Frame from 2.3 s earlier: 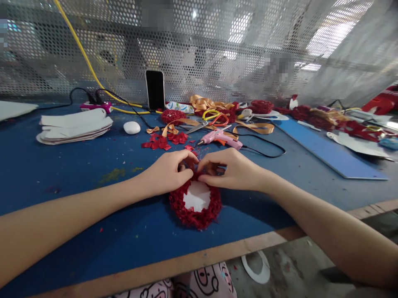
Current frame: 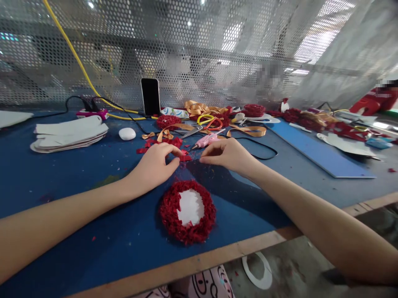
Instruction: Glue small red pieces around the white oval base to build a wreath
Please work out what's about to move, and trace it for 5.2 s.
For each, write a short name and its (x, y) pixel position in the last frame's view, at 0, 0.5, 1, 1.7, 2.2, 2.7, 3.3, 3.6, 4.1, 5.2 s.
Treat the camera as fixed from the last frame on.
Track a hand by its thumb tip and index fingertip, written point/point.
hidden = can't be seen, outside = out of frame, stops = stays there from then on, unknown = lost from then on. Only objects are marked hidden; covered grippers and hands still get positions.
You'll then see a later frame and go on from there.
small red fabric piece: (185, 156) (185, 157) (185, 157) (188, 158) (188, 157) (191, 158) (195, 168) stops
left hand: (179, 158)/(182, 158) (181, 160)/(181, 158) (178, 158)/(179, 160) (182, 164)/(189, 161) (182, 164)/(188, 159) (190, 161)/(189, 162) (189, 167)/(191, 170) (183, 165)/(193, 169) (176, 165)/(190, 169) (175, 169)/(193, 170)
right hand: (200, 160)/(202, 160) (200, 161)/(197, 160) (203, 153)/(202, 160) (197, 156)/(191, 163) (202, 152)/(192, 159) (199, 152)/(192, 155) (199, 166)/(198, 168) (209, 147)/(207, 149) (217, 145)/(220, 141) (219, 152)/(219, 148)

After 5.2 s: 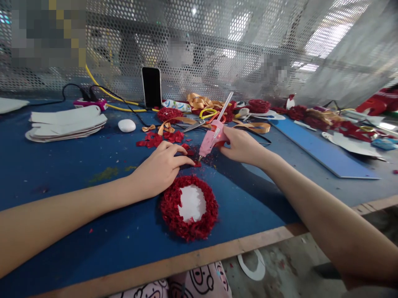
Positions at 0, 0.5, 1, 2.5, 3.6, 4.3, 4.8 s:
small red fabric piece: (197, 165) (197, 164) (198, 164) (196, 164) (195, 163) (193, 154) (192, 152)
left hand: (176, 163)/(194, 165) (176, 163)/(194, 165) (177, 163)/(194, 165) (175, 162)/(191, 163) (180, 159)/(188, 161) (193, 153)/(192, 158) (191, 152)/(190, 153)
right hand: (221, 147)/(222, 143) (222, 146)/(221, 143) (224, 144)/(222, 142) (200, 168)/(201, 163) (200, 159)/(200, 161) (201, 155)/(197, 155) (201, 152)/(196, 154)

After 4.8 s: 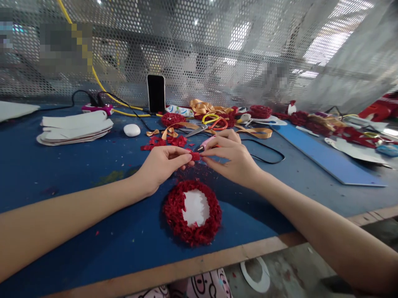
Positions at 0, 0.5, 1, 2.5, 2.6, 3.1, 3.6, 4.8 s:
small red fabric piece: (195, 156) (195, 158) (197, 156) (197, 157) (197, 157) (199, 158) (200, 163) (198, 164)
left hand: (195, 157)/(193, 158) (195, 159)/(193, 160) (198, 161)/(195, 157) (200, 163)/(196, 158) (200, 163)/(195, 158) (200, 163)/(196, 158) (198, 167)/(197, 165) (195, 167)/(197, 166)
right hand: (204, 157)/(200, 158) (200, 159)/(197, 158) (204, 157)/(202, 159) (203, 161)/(204, 163) (204, 161)/(204, 163) (205, 161)/(205, 164) (206, 164)/(205, 166) (202, 165)/(202, 166)

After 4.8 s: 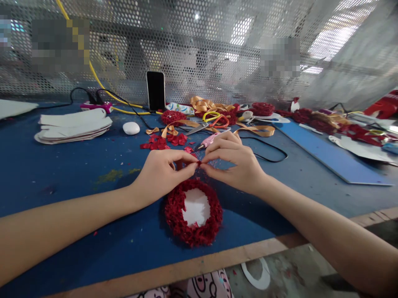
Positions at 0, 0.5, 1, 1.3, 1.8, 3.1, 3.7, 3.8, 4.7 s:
small red fabric piece: (199, 163) (199, 161) (200, 162) (200, 165) (201, 165) (195, 157) (198, 155) (198, 154) (199, 157)
left hand: (195, 166)/(197, 165) (196, 165)/(198, 165) (198, 165)/(198, 166) (199, 167)/(198, 170) (201, 164)/(197, 170) (194, 159)/(194, 158) (200, 160)/(197, 161) stops
right hand: (203, 164)/(202, 165) (202, 162)/(202, 162) (202, 164)/(205, 164) (203, 168)/(201, 163) (202, 174)/(197, 159) (207, 155)/(207, 158) (205, 156)/(199, 155) (208, 153)/(200, 153) (203, 159)/(194, 148)

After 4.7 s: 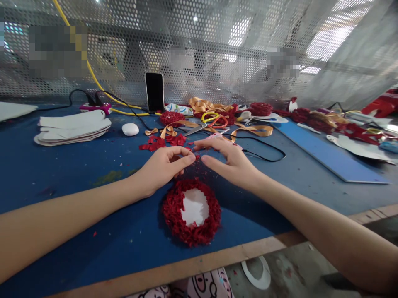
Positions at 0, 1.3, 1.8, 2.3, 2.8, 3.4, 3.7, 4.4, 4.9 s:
right hand: (201, 159)/(192, 149) (215, 136)/(216, 155) (215, 136)/(215, 155) (215, 137)/(214, 157) (214, 139)/(214, 158) (202, 159)/(201, 161) (202, 159)/(201, 162) (199, 164)/(198, 162) (202, 160)/(200, 163)

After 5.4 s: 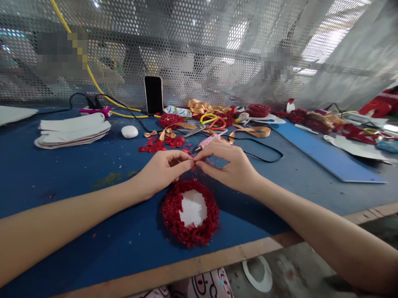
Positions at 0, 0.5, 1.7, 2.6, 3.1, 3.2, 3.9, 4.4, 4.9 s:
pink hot glue gun: (207, 142) (207, 142) (213, 142) (216, 135) (216, 135) (216, 135) (215, 135) (210, 140) (211, 141)
small red fabric piece: (195, 161) (196, 161) (190, 159) (188, 156) (188, 156) (188, 156) (189, 156) (196, 158) (197, 161)
left hand: (197, 163)/(194, 166) (198, 164)/(194, 168) (191, 160)/(189, 164) (187, 157)/(181, 164) (187, 158)/(183, 163) (188, 157)/(183, 163) (188, 157)/(185, 162) (195, 160)/(193, 162) (197, 163)/(194, 163)
right hand: (200, 162)/(194, 163) (199, 163)/(197, 164) (215, 150)/(223, 151) (216, 146)/(226, 144) (216, 147)/(226, 145) (216, 146)/(226, 145) (216, 146)/(223, 145) (210, 146)/(210, 142) (198, 162)/(199, 162)

